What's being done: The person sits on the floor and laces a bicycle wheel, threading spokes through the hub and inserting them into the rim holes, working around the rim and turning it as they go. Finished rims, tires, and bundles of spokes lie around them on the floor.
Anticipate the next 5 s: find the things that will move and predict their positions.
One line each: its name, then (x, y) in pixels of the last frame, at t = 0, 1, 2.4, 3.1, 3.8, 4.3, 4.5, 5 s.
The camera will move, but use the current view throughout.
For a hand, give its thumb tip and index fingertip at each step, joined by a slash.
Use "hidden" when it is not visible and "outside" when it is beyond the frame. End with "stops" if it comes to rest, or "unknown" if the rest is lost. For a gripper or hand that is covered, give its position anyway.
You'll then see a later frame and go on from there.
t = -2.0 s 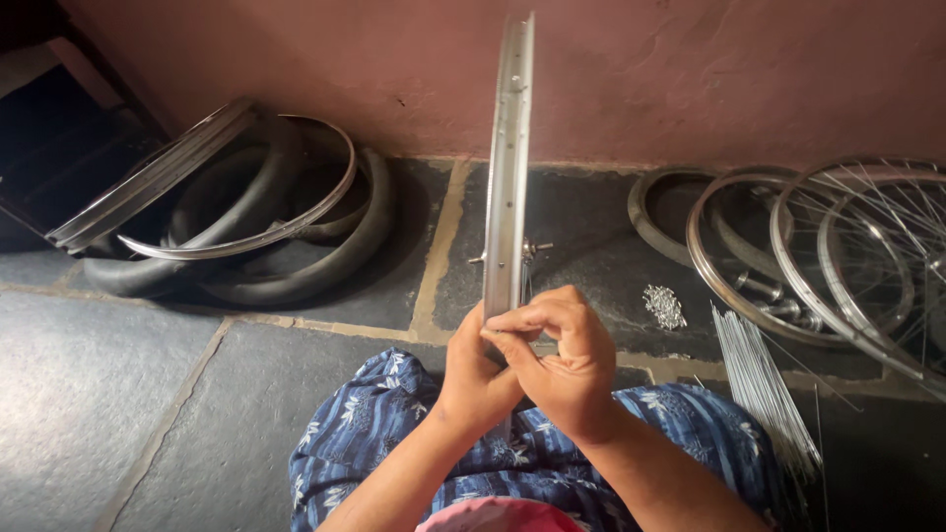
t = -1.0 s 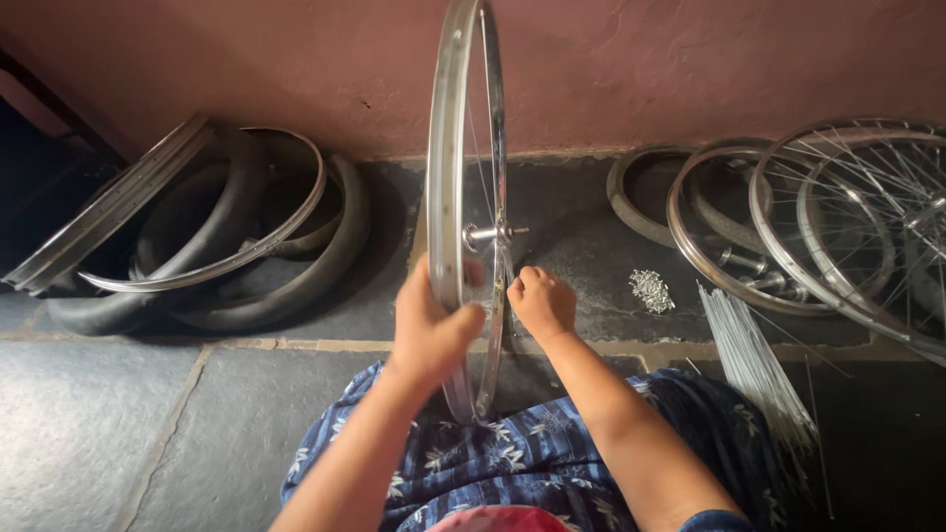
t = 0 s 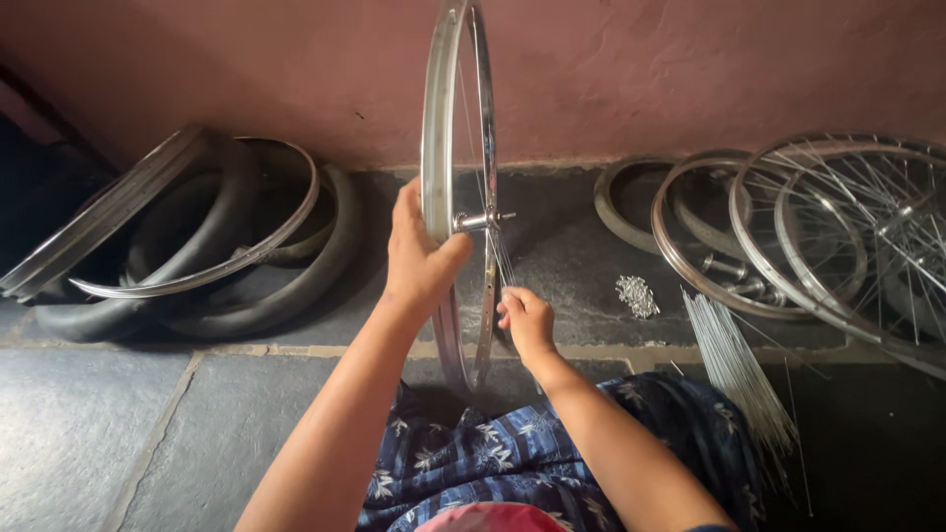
partly laced silver bicycle wheel: (460, 210) (468, 249) (469, 253) (465, 214) (455, 234) (475, 251) (475, 246) (473, 243)
left hand: (455, 241)/(435, 191) (509, 341)/(457, 341) (497, 379)/(485, 380) (493, 331)/(478, 327) (488, 344)/(482, 330) (512, 372)/(502, 354) stops
right hand: (502, 288)/(496, 282) (495, 287)/(483, 291) (601, 301)/(600, 291) (665, 328)/(670, 321) (569, 314)/(565, 304) (479, 400)/(463, 383) (483, 398)/(467, 380) (471, 397)/(470, 383)

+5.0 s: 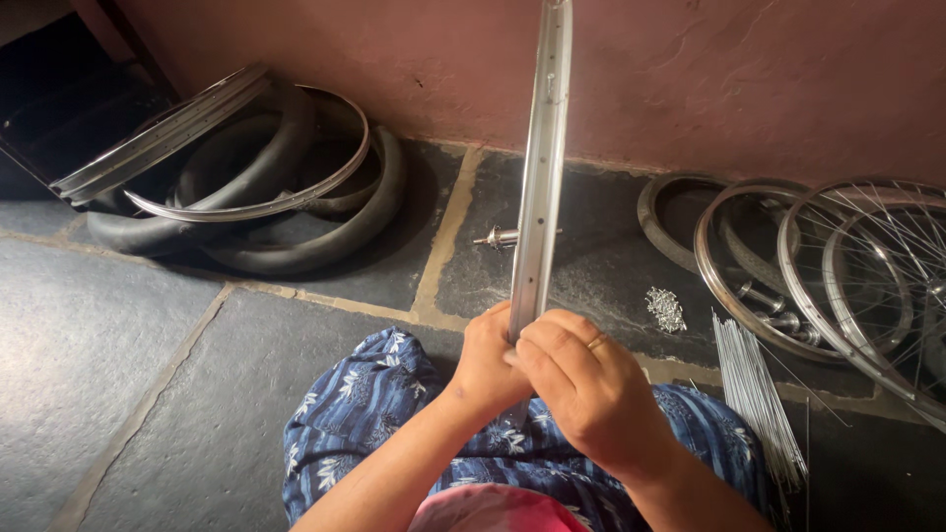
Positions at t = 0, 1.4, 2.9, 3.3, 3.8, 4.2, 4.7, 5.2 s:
partly laced silver bicycle wheel: (537, 222) (572, 221) (550, 208) (549, 197) (548, 157) (549, 188) (544, 217) (556, 222)
left hand: (552, 346)/(541, 332) (567, 355)/(551, 345) (547, 352)/(542, 343) (541, 335)/(545, 317) (538, 269)/(525, 254) (566, 237)/(547, 211) (600, 305)/(541, 290) (604, 319)/(541, 310)
right hand: (523, 359)/(527, 345) (527, 365)/(558, 344) (568, 264)/(578, 264) (546, 247)/(553, 259) (548, 262)/(536, 266) (588, 274)/(581, 279) (558, 262)/(542, 269) (553, 278)/(529, 282)

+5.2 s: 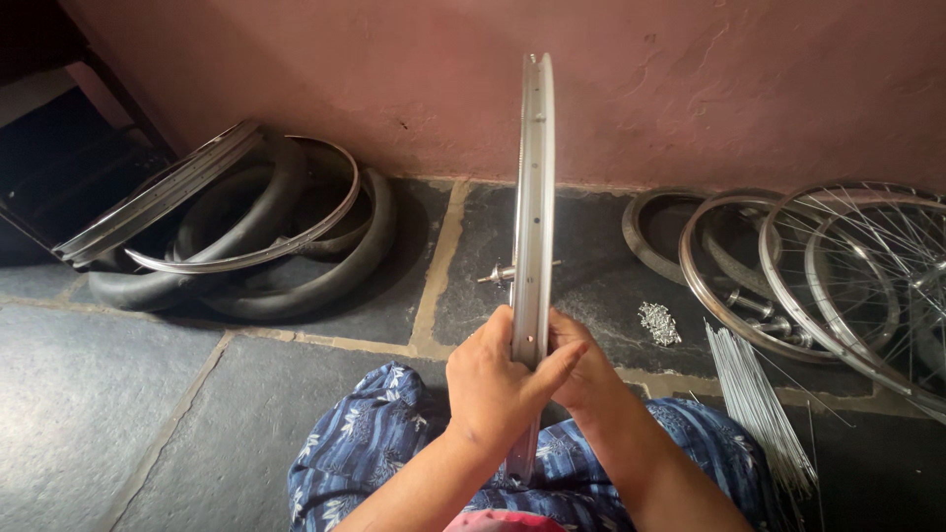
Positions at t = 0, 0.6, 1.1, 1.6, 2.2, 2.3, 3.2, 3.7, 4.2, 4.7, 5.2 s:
partly laced silver bicycle wheel: (532, 259) (555, 251) (533, 236) (521, 206) (515, 198) (519, 200) (529, 240) (532, 240) (524, 243) stops
left hand: (582, 349)/(523, 345) (571, 372)/(554, 312) (544, 351)/(544, 304) (529, 321)/(528, 286) (527, 313)/(526, 269) (526, 317)/(527, 282) (536, 356)/(531, 311) (539, 355)/(536, 310) (534, 355)/(529, 309) (529, 361)/(527, 316) (538, 354)/(527, 326)
right hand: (538, 310)/(515, 315) (552, 308)/(529, 311) (607, 323)/(612, 310) (653, 319)/(664, 318) (662, 301)/(661, 301) (651, 277)/(648, 273) (528, 321)/(544, 299) (531, 325)/(537, 308) (524, 330)/(516, 315) (532, 335)/(516, 320) (506, 341)/(521, 325)

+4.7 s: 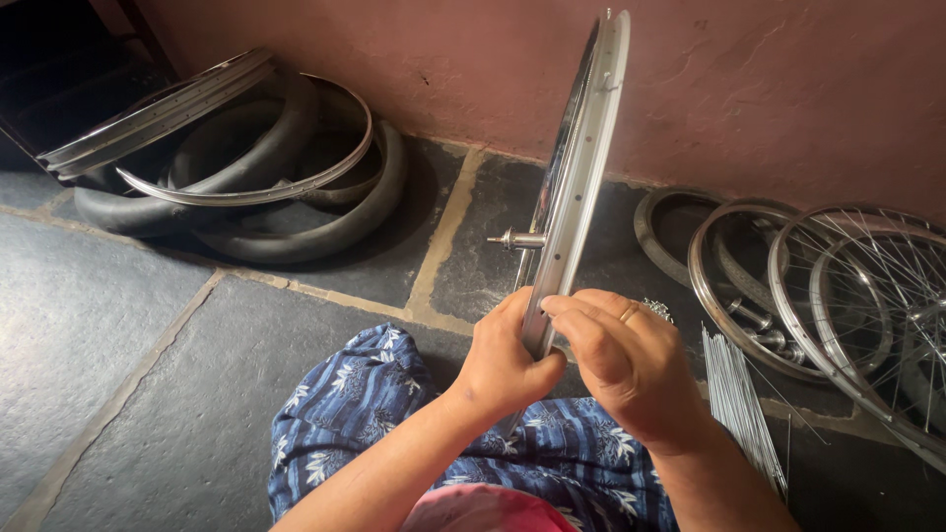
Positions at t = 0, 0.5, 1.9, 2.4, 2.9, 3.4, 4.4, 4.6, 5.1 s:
partly laced silver bicycle wheel: (560, 231) (561, 230) (568, 227) (560, 223) (524, 221) (540, 195) (553, 222) (540, 228) (538, 232)
left hand: (550, 349)/(554, 303) (560, 343)/(552, 313) (557, 353)/(560, 308) (557, 353)/(552, 318) (494, 363)/(511, 318) (517, 279)/(534, 233) (570, 305)/(543, 271) (565, 316)/(535, 299) (557, 331)/(533, 306)
right hand: (565, 324)/(559, 309) (537, 327)/(562, 314) (534, 358)/(550, 322) (525, 333)/(544, 326) (533, 272)/(549, 276) (522, 269)/(528, 279) (571, 295)/(557, 300) (561, 265)/(547, 277) (534, 275)/(516, 276)

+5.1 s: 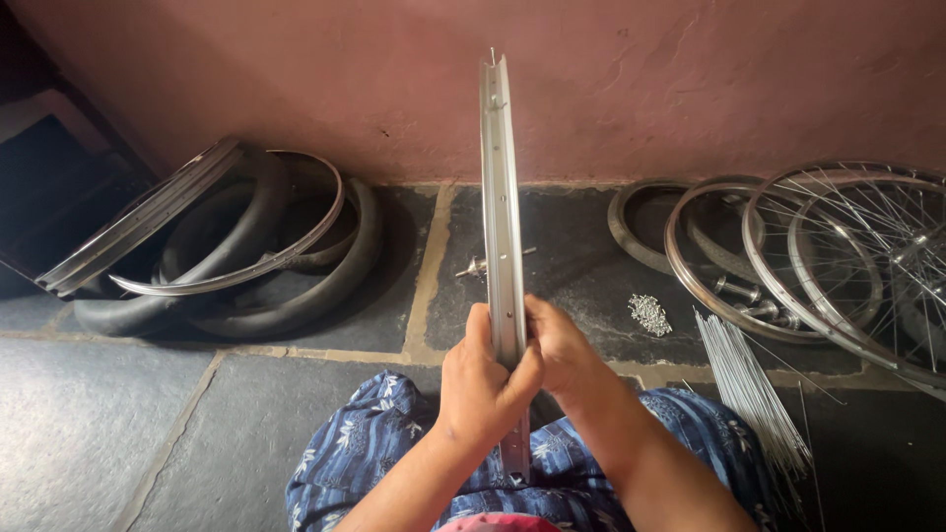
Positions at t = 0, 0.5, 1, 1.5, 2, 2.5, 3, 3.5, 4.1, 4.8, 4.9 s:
partly laced silver bicycle wheel: (503, 259) (506, 254) (501, 241) (485, 216) (488, 206) (503, 201) (494, 240) (495, 248) (515, 248) (536, 251) (535, 251)
left hand: (531, 344)/(506, 326) (531, 350)/(492, 293) (508, 354)/(514, 299) (488, 340)/(497, 312) (505, 322)/(501, 306) (515, 310)/(523, 268) (528, 336)/(514, 304) (529, 348)/(515, 314) (544, 362)/(531, 335) (549, 372)/(538, 347) (549, 370)/(538, 347)
right hand: (512, 296)/(496, 301) (514, 284)/(499, 297) (610, 315)/(611, 308) (678, 315)/(681, 316) (682, 307)/(684, 312) (645, 263)/(649, 253) (503, 333)/(489, 305) (506, 346)/(490, 323) (502, 354)/(508, 336) (522, 369)/(516, 346) (513, 364)/(521, 341)

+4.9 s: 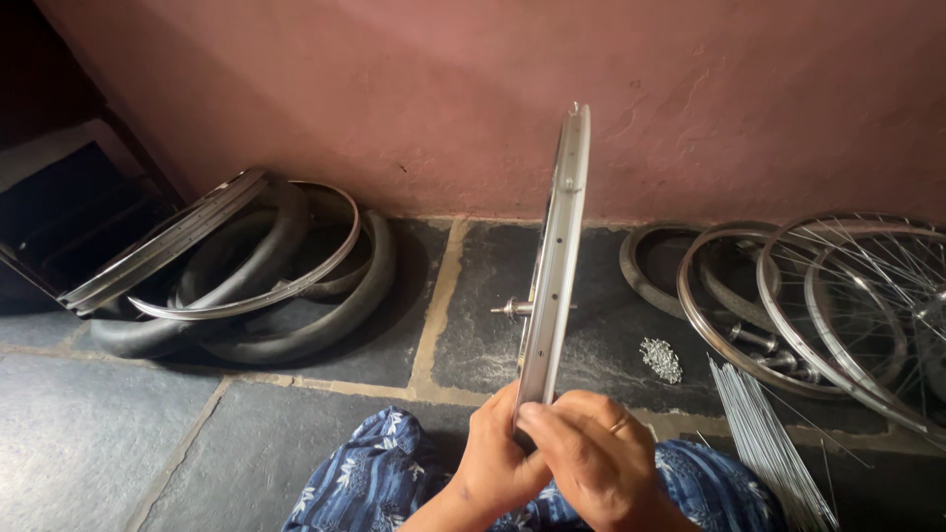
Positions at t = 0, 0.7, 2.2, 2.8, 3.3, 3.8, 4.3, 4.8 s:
partly laced silver bicycle wheel: (547, 303) (529, 302) (504, 298) (511, 268) (520, 257) (525, 301) stops
left hand: (559, 432)/(548, 406) (546, 431)/(535, 398) (498, 433)/(506, 392) (499, 329)/(499, 281) (531, 373)/(515, 344) (545, 373)/(522, 350) (544, 406)/(508, 399) (545, 414)/(523, 396)
right hand: (521, 426)/(531, 405) (510, 425)/(520, 406) (536, 338)/(546, 336) (525, 339)/(527, 353) (543, 355)/(526, 356) (552, 364)/(542, 365) (534, 365)/(514, 355) (541, 349)/(529, 352)

